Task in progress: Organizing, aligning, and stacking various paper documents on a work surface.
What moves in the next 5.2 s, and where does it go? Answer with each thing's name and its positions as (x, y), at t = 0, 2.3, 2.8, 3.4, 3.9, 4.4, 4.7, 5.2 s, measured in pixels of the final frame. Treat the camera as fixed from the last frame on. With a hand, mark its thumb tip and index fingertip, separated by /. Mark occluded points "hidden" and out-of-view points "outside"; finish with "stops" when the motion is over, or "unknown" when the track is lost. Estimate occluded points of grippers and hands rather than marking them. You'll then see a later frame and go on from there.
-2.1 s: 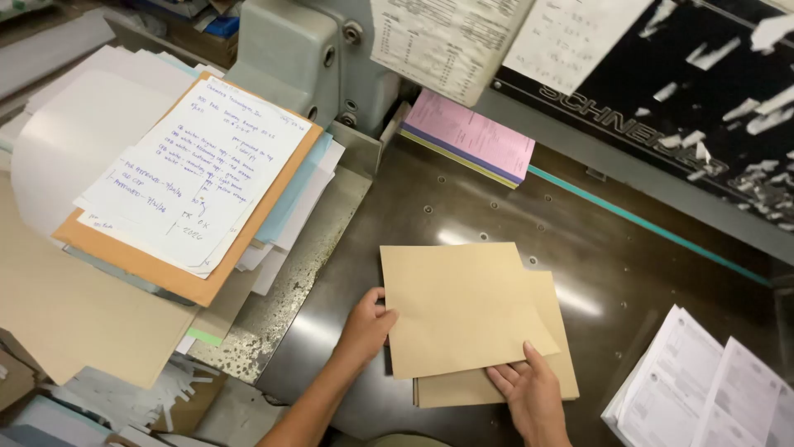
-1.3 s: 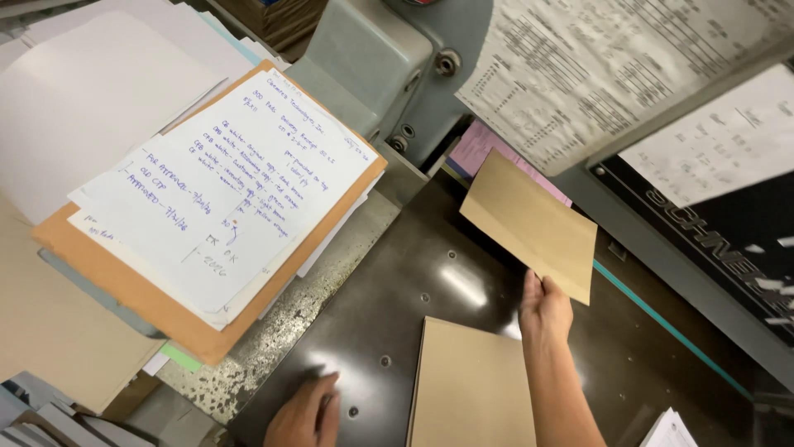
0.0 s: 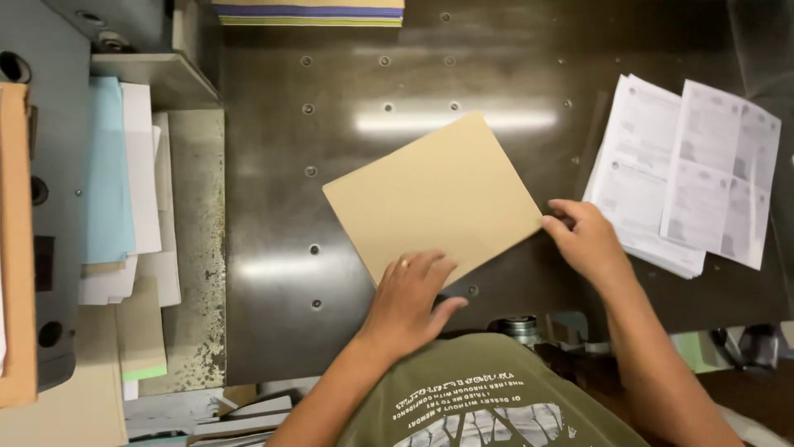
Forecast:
stack of brown kraft sheets: (432, 199) hidden hidden hidden hidden hidden hidden (416, 186)
right hand: (547, 219)/(554, 203) (753, 355)/(758, 337) outside outside outside outside outside outside

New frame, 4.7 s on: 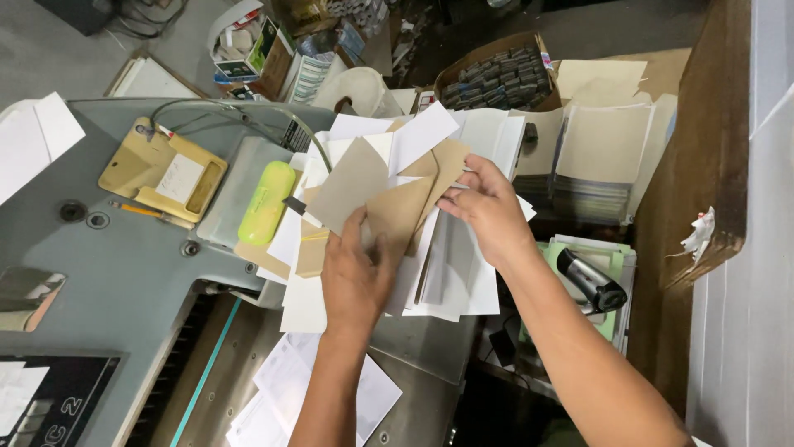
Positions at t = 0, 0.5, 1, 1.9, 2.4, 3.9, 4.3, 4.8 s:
four-panel printed sheet: (313, 391) (313, 391) (313, 391) (292, 361) (306, 356) (301, 359) (295, 366) (290, 368)
stack of white printed forms: (258, 426) (258, 426) (258, 426) (258, 426) outside outside outside outside
left hand: (392, 239)/(365, 207) (459, 304)/(437, 263) outside outside outside outside outside outside
right hand: (455, 196)/(452, 157) (451, 239)/(435, 210) outside (346, 354)/(355, 321) (352, 365)/(359, 311) (351, 340)/(353, 331) (347, 343)/(348, 332) (344, 344)/(344, 334)

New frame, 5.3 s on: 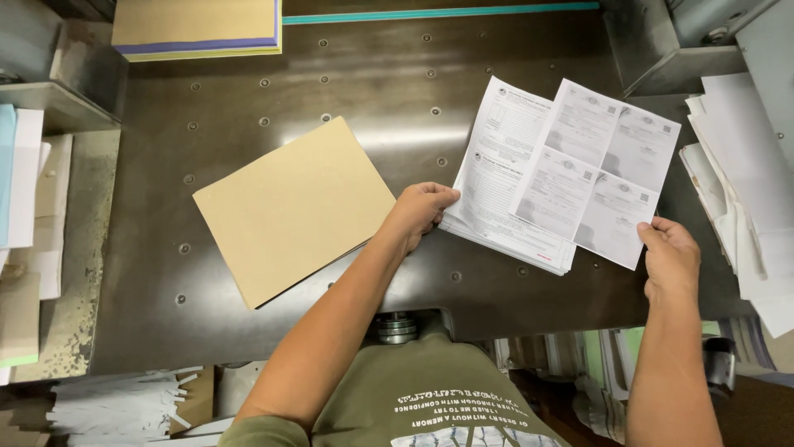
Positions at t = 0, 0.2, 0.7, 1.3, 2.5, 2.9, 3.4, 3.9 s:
four-panel printed sheet: (595, 173) (595, 172) (589, 172) (533, 176) (203, 103) (186, 69) (163, 34) (163, 34)
stack of white printed forms: (502, 176) (501, 176) (493, 180) (466, 170) (466, 170) (466, 170) (466, 170) (475, 171)
left hand: (456, 194)/(455, 200) (454, 187)/(452, 200) (443, 192)/(444, 203) (414, 271)/(410, 248) (160, 355)/(146, 340) (178, 354)/(165, 343) (164, 350)/(154, 336) (148, 313)/(121, 300)
right hand: (641, 224)/(645, 219) (640, 223)/(643, 218) (634, 223)/(639, 216) (572, 252)/(571, 230) (288, 146)/(297, 133) (247, 77)/(248, 73) (213, 119)/(220, 119) (492, 153)/(517, 134)

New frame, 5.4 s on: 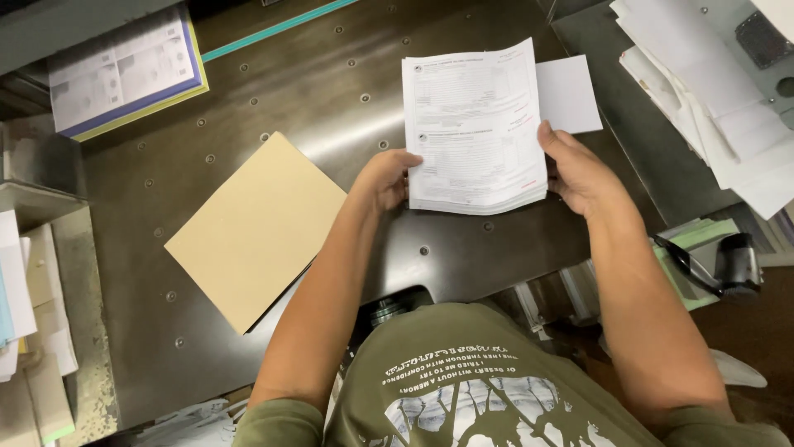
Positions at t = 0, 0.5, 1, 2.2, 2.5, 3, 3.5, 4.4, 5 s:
stack of white printed forms: (474, 130) (481, 120) (478, 143) (497, 161) (487, 173) (463, 181) (151, 423) (198, 323) (206, 303)
left hand: (418, 157)/(425, 156) (415, 152)/(425, 152) (425, 156)/(418, 154) (412, 214)/(396, 176) (412, 215)/(394, 180) (383, 248)/(370, 221) outside/(164, 436) (214, 357)/(224, 340) (281, 348)/(264, 319)
right hand: (544, 120)/(525, 136) (591, 126)/(543, 142) (526, 116)/(516, 125) (553, 185)/(551, 139) (547, 192)/(549, 149) (481, 212)/(484, 196) (160, 356)/(145, 311) (320, 320)/(320, 313) (326, 319)/(315, 304)

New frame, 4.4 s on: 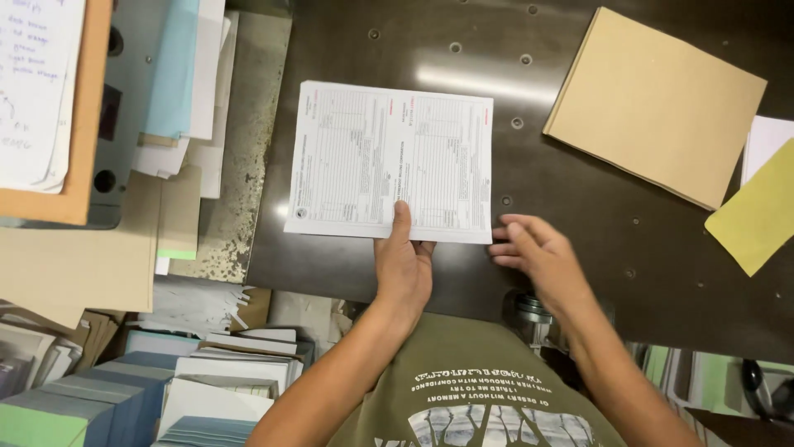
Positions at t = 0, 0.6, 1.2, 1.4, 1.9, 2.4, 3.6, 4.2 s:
stack of white printed forms: (391, 161) (411, 144) (425, 142) (432, 140) (418, 151) (422, 145) (423, 145) (435, 131)
left hand: (400, 206)/(400, 192) (478, 231)/(481, 194) (484, 221)/(484, 198) (485, 204)/(487, 190) (461, 179)/(459, 163) (457, 173)/(458, 168) (331, 152)/(293, 141) (305, 127)/(272, 117)
right hand: (517, 221)/(507, 213) (519, 222)/(504, 200) (528, 217)/(529, 186) (524, 208)/(532, 162) (485, 161)/(482, 145) (489, 164)/(484, 161) (529, 201)/(533, 177) (513, 219)/(519, 199)

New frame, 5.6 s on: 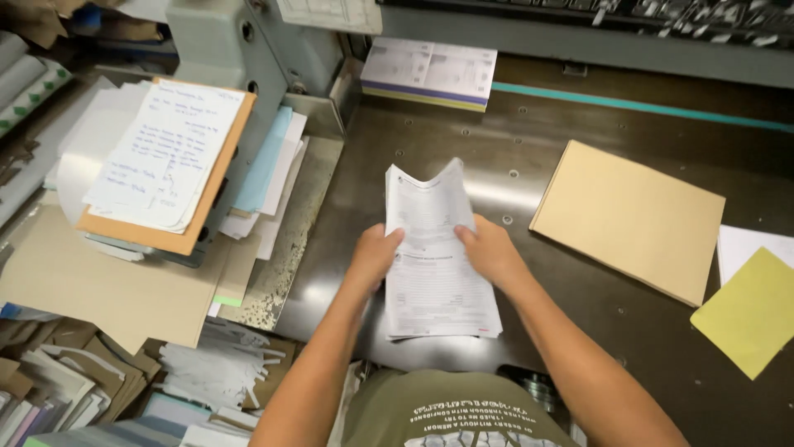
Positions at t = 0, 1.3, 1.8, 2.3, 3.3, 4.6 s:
stack of white printed forms: (434, 255) (531, 214) (491, 213) (546, 274) (480, 274) (444, 244)
left hand: (400, 231)/(396, 236) (455, 247)/(446, 226) (469, 259)/(462, 239) (453, 307)/(442, 285) (471, 299)/(449, 260) (386, 278)/(372, 260)
right hand: (458, 230)/(466, 230) (545, 225)/(545, 217) unknown

